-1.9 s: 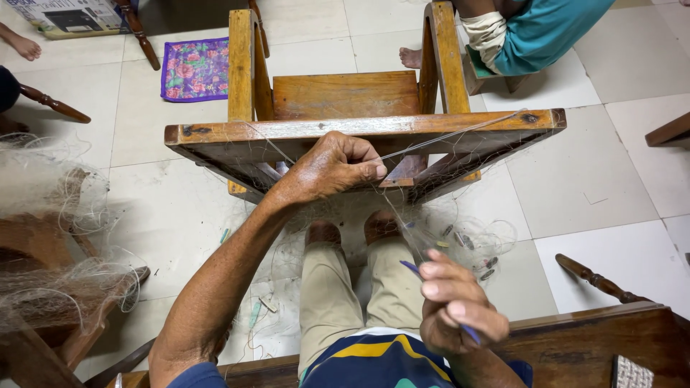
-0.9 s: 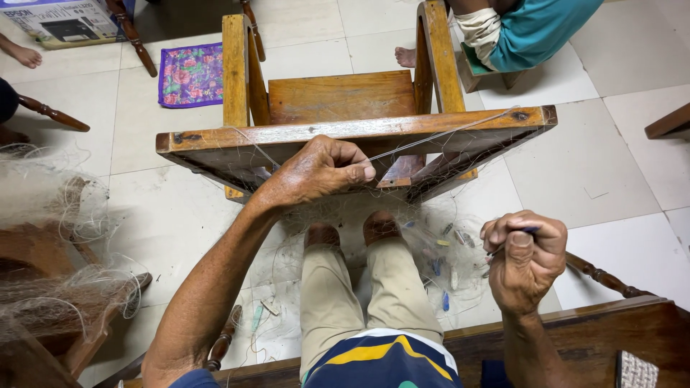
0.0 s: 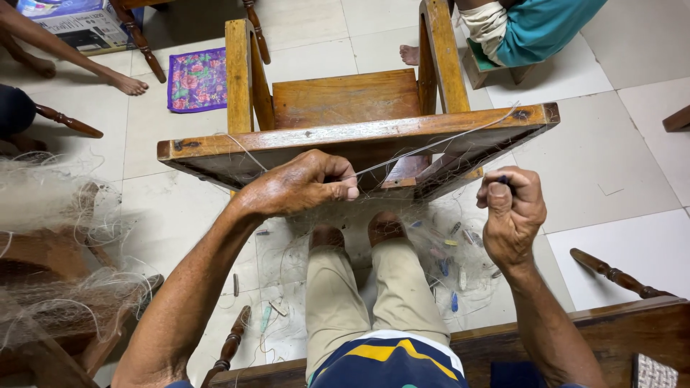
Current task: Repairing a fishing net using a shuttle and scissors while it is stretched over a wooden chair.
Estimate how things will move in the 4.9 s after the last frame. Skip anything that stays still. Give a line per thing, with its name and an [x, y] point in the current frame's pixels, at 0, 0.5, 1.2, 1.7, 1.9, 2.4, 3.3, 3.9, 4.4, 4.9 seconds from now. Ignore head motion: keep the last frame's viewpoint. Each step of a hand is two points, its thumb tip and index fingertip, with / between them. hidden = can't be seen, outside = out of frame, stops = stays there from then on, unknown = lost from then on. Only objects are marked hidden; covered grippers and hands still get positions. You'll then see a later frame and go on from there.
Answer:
blue netting shuttle: [499, 183] [462, 181] [463, 189] [492, 256] [423, 280] [363, 285] [355, 251] [356, 235] [357, 224] [363, 218]
left hand: [358, 193]/[348, 197] [355, 190]/[343, 199] [353, 193]/[344, 200] [339, 174]/[348, 191] [339, 178]/[346, 182] [357, 218]/[347, 212] [354, 205]/[347, 209] [354, 207]/[346, 213] [353, 208]/[345, 213] [348, 199]/[340, 177]
right hand: [498, 181]/[489, 179] [455, 182]/[455, 173] [451, 190]/[459, 173] [494, 255]/[491, 249] [438, 262]/[431, 258] [368, 272]/[362, 264] [366, 231]/[360, 225] [367, 207]/[376, 205] [372, 199]/[385, 194] [380, 197]/[391, 185]

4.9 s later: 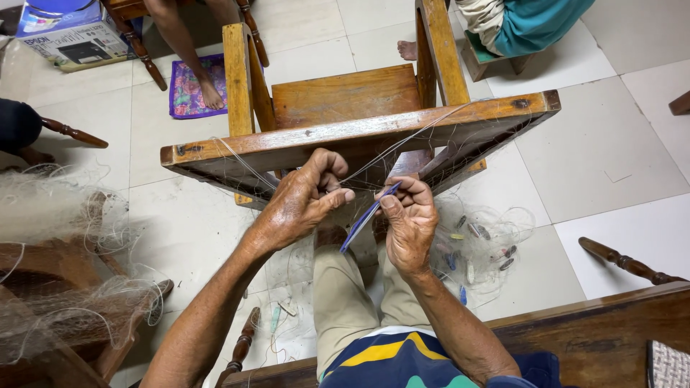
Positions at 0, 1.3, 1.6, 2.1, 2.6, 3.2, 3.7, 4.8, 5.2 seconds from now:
blue netting shuttle: [369, 214] [457, 208] [455, 204] [495, 175] [442, 188] [449, 211] [451, 221] [361, 286] [359, 324]
left hand: [353, 197]/[343, 175] [345, 180]/[343, 190] [355, 189]/[353, 185] [343, 175]/[338, 188] [341, 176]/[335, 189] [342, 178]/[336, 190] [342, 178]/[343, 187] [353, 178]/[337, 161] [394, 153]/[359, 151]
right hand: [385, 194]/[395, 181] [489, 196]/[486, 190] [478, 183]/[476, 180] [504, 163]/[509, 159] [428, 203]/[430, 177] [432, 208]/[438, 208] [432, 215]/[430, 217] [342, 286]/[333, 285] [331, 323]/[323, 319]

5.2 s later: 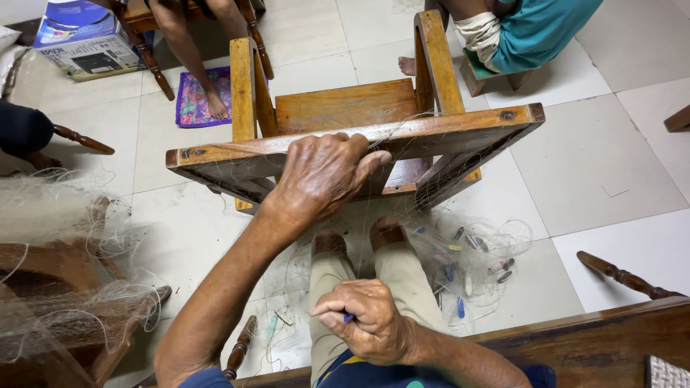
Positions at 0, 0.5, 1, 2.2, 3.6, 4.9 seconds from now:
blue netting shuttle: [349, 317] [429, 221] [418, 199] [442, 224] [398, 231] [381, 205]
left hand: [387, 156]/[354, 155] [369, 153]/[367, 160] [368, 160]/[373, 169] [359, 166]/[364, 181] [354, 172]/[362, 189] [358, 176]/[365, 192]
right hand: [322, 315]/[314, 312] [416, 205]/[406, 190] [406, 199]/[424, 169] [424, 218]/[435, 190] [399, 234]/[391, 211] [386, 215]/[388, 204]

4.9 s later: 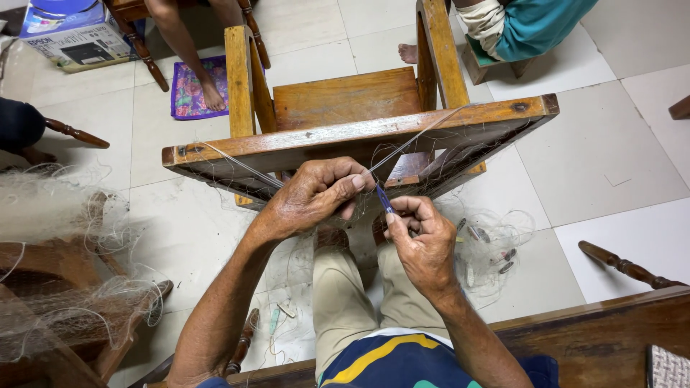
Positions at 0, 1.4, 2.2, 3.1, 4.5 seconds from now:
blue netting shuttle: [386, 204] [378, 214] [379, 215] [374, 233] [381, 216]
left hand: [364, 176]/[370, 192] [357, 175]/[370, 180] [361, 183]/[365, 199] [362, 191]/[366, 208] [363, 194]/[360, 211]
right hand: [392, 214]/[393, 203] [380, 218]/[386, 210] [383, 218]/[386, 205] [382, 241]/[404, 186] [383, 225]/[402, 209]

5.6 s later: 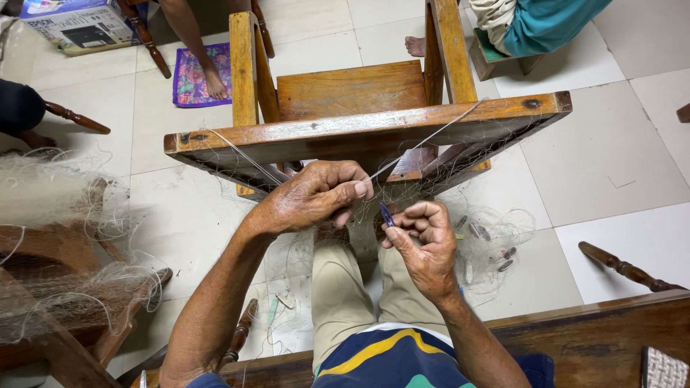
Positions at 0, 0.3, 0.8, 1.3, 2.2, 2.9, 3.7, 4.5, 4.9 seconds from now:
blue netting shuttle: [388, 218] [387, 217] [379, 214] [383, 215] [378, 212] [379, 209] [383, 213] [418, 229] [443, 264]
left hand: [369, 184]/[366, 202] [367, 181]/[366, 200] [367, 181]/[364, 200] [367, 182]/[363, 201] [368, 185]/[364, 203] [371, 188]/[365, 206] [369, 189]/[361, 206] [364, 205]/[353, 207] [363, 203]/[351, 207]
right hand: [391, 228]/[409, 211] [390, 228]/[406, 211] [382, 222]/[397, 206] [385, 223]/[402, 206] [380, 224]/[396, 206] [376, 216]/[400, 214] [377, 211]/[381, 197] [420, 232]/[427, 232] [459, 265]/[454, 257]

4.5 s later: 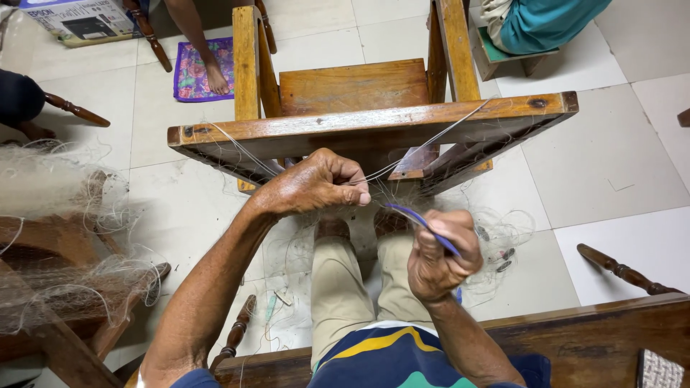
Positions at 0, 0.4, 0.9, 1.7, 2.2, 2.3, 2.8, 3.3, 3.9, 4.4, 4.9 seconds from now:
blue netting shuttle: [425, 226] [452, 261] [367, 296] [346, 283] [329, 279] [330, 276] [334, 285] [390, 251] [368, 242] [356, 247] [361, 244]
left hand: [370, 201]/[360, 203] [369, 199]/[357, 203] [370, 201]/[359, 207] [369, 204]/[357, 208] [373, 206]/[358, 209] [372, 218]/[360, 210] [366, 198]/[343, 200] [366, 193]/[350, 199] [367, 197]/[356, 204] [377, 210]/[364, 204] [371, 195]/[361, 199]
right hand: [427, 230]/[435, 229] [469, 263]/[464, 254] [370, 296]/[361, 294] [346, 291]/[340, 287] [331, 286]/[328, 282] [331, 283]/[328, 278] [335, 289]/[330, 283] [399, 240]/[389, 235] [366, 244]/[356, 242] [352, 249]/[344, 246] [358, 245]/[349, 243]

